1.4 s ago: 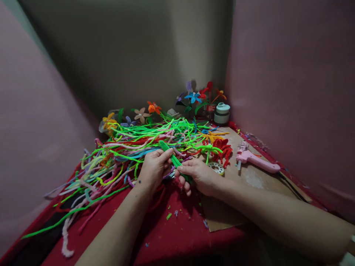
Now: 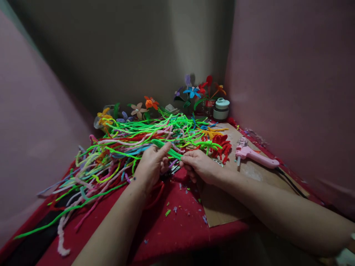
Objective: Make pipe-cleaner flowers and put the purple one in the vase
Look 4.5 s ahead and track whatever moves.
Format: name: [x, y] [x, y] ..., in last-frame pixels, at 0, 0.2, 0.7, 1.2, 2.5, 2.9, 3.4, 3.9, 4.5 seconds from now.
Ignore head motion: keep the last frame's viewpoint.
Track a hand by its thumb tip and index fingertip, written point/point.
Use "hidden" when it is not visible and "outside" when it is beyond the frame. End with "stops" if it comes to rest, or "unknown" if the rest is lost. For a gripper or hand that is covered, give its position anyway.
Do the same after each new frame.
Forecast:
folded green pipe cleaners: [175, 154] [175, 157] [181, 161] [181, 156] [181, 159] [181, 151] [183, 156] [189, 165] [181, 164]
left hand: [173, 145]/[166, 150] [169, 148]/[169, 138] [177, 168]/[178, 176] [175, 161]/[178, 167] [178, 165]/[179, 174] [179, 155]/[180, 158] [179, 158]/[182, 163] [181, 164]/[184, 169] [176, 163]/[177, 171]
right hand: [181, 160]/[183, 165] [182, 162]/[182, 168] [181, 168]/[187, 174] [183, 144]/[184, 152] [185, 157]/[185, 163] [183, 154]/[189, 155] [186, 156]/[186, 164] [185, 162]/[188, 163] [180, 166]/[180, 169]

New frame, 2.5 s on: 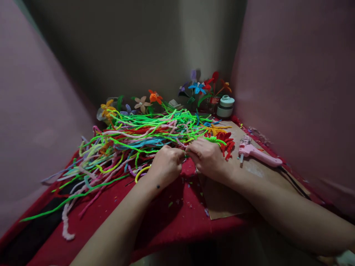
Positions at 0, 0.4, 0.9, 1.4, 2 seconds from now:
folded green pipe cleaners: [185, 153] [187, 144] [187, 150] [194, 159] [185, 157]
left hand: [181, 159]/[183, 167] [184, 148]/[185, 152] [183, 152]/[186, 157] [186, 157]/[188, 163] [180, 157]/[180, 164]
right hand: [189, 151]/[188, 157] [189, 147]/[194, 149] [191, 150]/[190, 158] [190, 156]/[193, 156] [184, 159]/[184, 163]

